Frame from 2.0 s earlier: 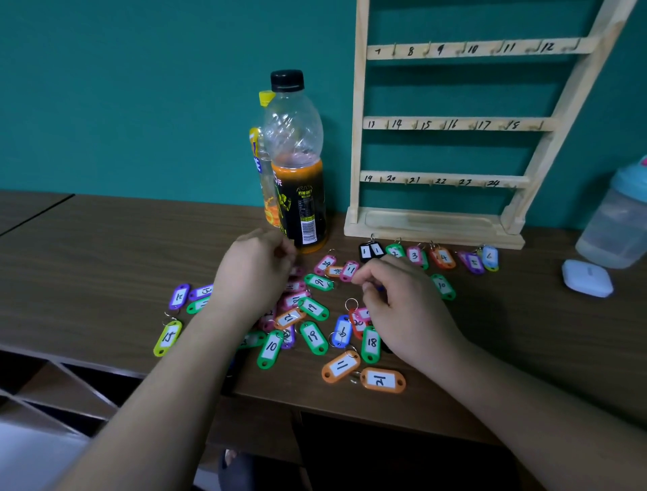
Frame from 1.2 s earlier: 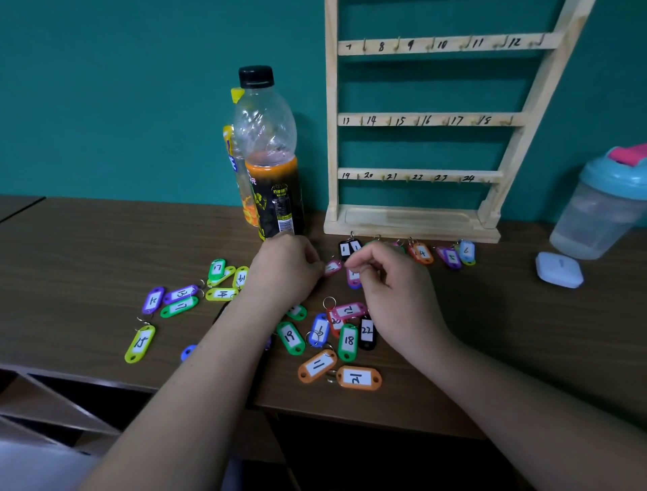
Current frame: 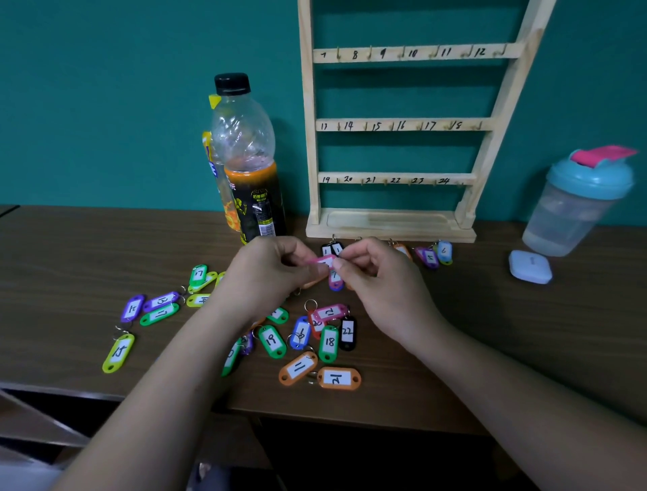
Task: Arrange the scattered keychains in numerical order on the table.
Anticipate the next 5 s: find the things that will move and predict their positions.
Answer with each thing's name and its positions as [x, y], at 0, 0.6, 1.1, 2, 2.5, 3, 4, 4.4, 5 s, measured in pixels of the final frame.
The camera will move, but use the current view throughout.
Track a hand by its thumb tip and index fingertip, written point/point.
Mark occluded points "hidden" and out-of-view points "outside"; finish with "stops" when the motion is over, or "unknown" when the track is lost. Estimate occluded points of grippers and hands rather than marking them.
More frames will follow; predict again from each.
pink key tag 11: [326, 263] [361, 252] [426, 276] hidden hidden hidden [415, 275] stops
pink key tag 12: [330, 313] [330, 313] [330, 313] [334, 313] [338, 297] [374, 296] [443, 280] stops
left hand: [326, 267]/[316, 270] [317, 281]/[307, 272] [311, 286]/[304, 275] [334, 317]/[322, 307] [337, 286]/[335, 285] [364, 286]/[349, 280] [305, 271]/[307, 274] [300, 300]/[298, 296] [279, 325]/[278, 312]
right hand: [337, 261]/[339, 256] [375, 239]/[369, 240] [420, 253]/[412, 255] [381, 268]/[372, 268] [347, 290]/[339, 280] [372, 290]/[369, 282] [439, 269]/[439, 267] [402, 275]/[401, 278] [346, 349]/[339, 326]

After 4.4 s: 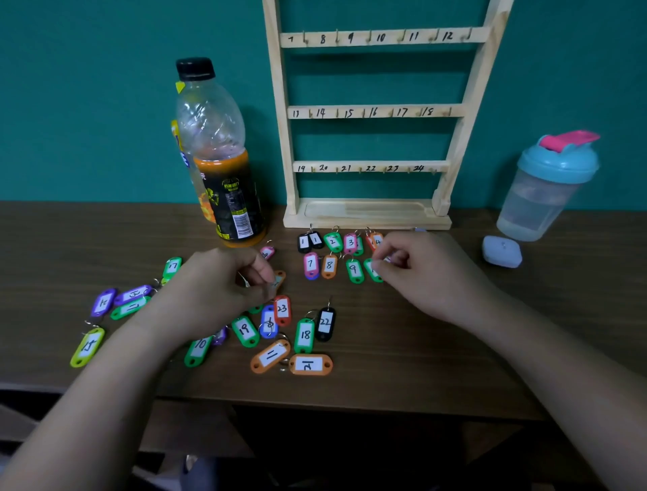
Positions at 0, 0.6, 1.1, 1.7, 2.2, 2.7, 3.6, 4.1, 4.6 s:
blue key tag 9: [268, 321] [268, 321] [265, 323] [263, 321] [256, 313] [285, 273] [354, 264] [359, 275] [359, 275]
left hand: [273, 289]/[271, 285] [252, 315]/[251, 301] [271, 326]/[266, 309] [269, 334]/[267, 311] [270, 332]/[264, 305] [295, 277]/[293, 274] [282, 288]/[282, 286] [281, 332]/[278, 319] [276, 365]/[277, 339]
right hand: [375, 262]/[373, 265] [317, 335]/[310, 313] [308, 331]/[303, 312] [306, 328]/[300, 313] [306, 323]/[301, 311] [299, 289]/[298, 290] [357, 246]/[357, 246] [354, 246]/[354, 247] [328, 278]/[323, 283]

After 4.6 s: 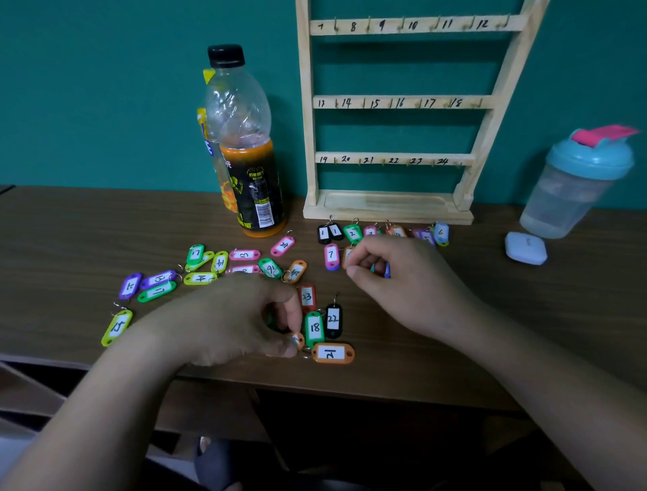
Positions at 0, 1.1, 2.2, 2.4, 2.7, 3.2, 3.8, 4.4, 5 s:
orange key tag 11: [296, 341] [321, 275] [410, 255] stops
orange key tag 21: [333, 352] [333, 352] [333, 352] [333, 352] [333, 352] [333, 353] [335, 313] [399, 265] [442, 260]
left hand: [299, 352]/[301, 327] [310, 272]/[323, 256] [320, 288]/[327, 277] [319, 290]/[325, 283] [327, 317]/[329, 311] [323, 353]/[322, 334] [324, 307]/[324, 303] [350, 292]/[345, 284] [333, 287]/[330, 282]
right hand: [353, 269]/[347, 273] [327, 285]/[333, 288] [416, 243]/[415, 243] [417, 236]/[414, 237] [386, 255]/[384, 259] [342, 362]/[342, 333] [346, 314]/[347, 318] [407, 268]/[405, 259] [442, 257]/[447, 249]

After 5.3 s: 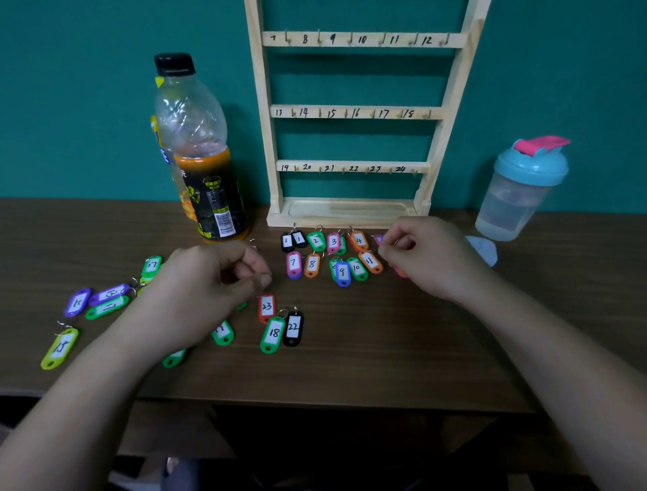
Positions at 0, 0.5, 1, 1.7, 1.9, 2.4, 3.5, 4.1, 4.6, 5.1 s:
orange key tag 21: [399, 270] [400, 270] [397, 272] [271, 285] [263, 284] hidden [276, 286] stops
orange key tag 12: hidden hidden hidden [202, 311] [202, 311] [206, 308] [292, 262] [398, 259] [399, 264] [391, 265]
left hand: [264, 281]/[265, 280] [246, 281]/[246, 281] [264, 297]/[262, 293] [197, 292]/[194, 288] [179, 287]/[177, 288] [203, 307]/[195, 305] [244, 276]/[233, 273] [264, 288]/[262, 280] [230, 275]/[234, 275] [250, 286]/[251, 278]
right hand: [380, 246]/[379, 246] [388, 263]/[399, 259] [390, 275]/[392, 263] [266, 279]/[275, 271] [264, 276]/[271, 269] [250, 276]/[246, 278] [295, 259]/[294, 253] [403, 252]/[398, 251] [396, 255]/[398, 243] [302, 285]/[292, 279]

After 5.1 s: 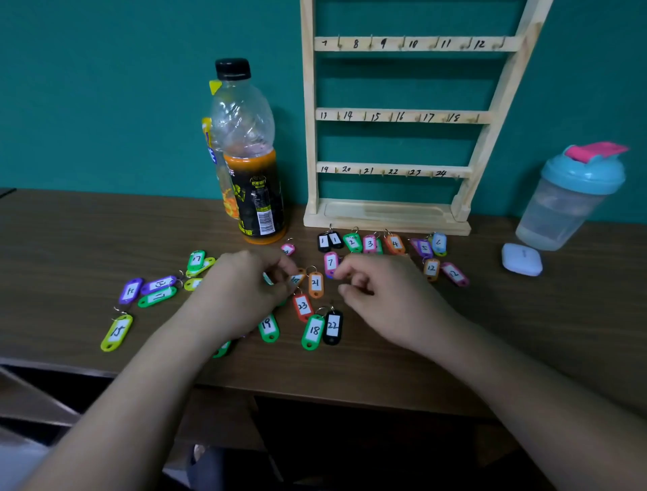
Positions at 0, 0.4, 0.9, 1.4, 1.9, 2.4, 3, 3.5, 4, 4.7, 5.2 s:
yellow numbered key tag: [203, 266] [203, 266] [203, 266] [203, 266] [203, 266] [203, 266] [189, 269] [188, 268] [172, 269] stops
left hand: [291, 283]/[293, 276] [273, 287]/[279, 281] [239, 275]/[239, 266] [222, 270]/[224, 269] [182, 277]/[193, 265] [196, 280]/[186, 277] [191, 255]/[175, 257] [169, 259]/[186, 255] [146, 263]/[176, 257] [142, 282]/[138, 272] [158, 285]/[152, 278]
right hand: [342, 285]/[332, 278] [311, 289]/[306, 288] [290, 295]/[273, 287] [291, 300]/[276, 303] [275, 294]/[273, 299] [277, 295]/[277, 302] [277, 297]/[276, 304] stops

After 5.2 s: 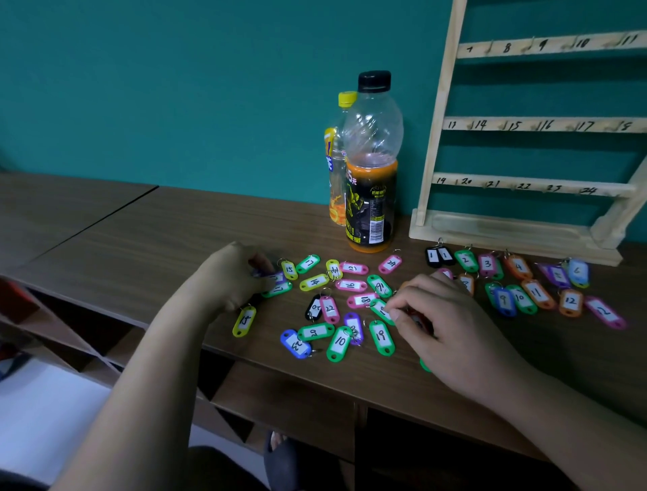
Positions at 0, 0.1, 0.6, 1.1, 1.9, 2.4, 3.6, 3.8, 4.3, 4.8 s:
purple key tag 13: [273, 278] [273, 278] [321, 268] [419, 301] [468, 319] [455, 312] [451, 326] stops
left hand: [275, 281]/[270, 274] [278, 281]/[270, 274] [320, 267]/[312, 263] [412, 298]/[405, 294] [351, 286]/[350, 287] [343, 287]/[344, 291] [297, 306]/[306, 301] [295, 289]/[300, 283] [304, 268]/[296, 268] [317, 275]/[307, 272]
right hand: [395, 314]/[393, 321] [394, 313]/[394, 322] [398, 305]/[396, 306] [429, 297]/[426, 291] [464, 298]/[469, 301] [449, 288]/[456, 291] [451, 303]/[444, 302] stops

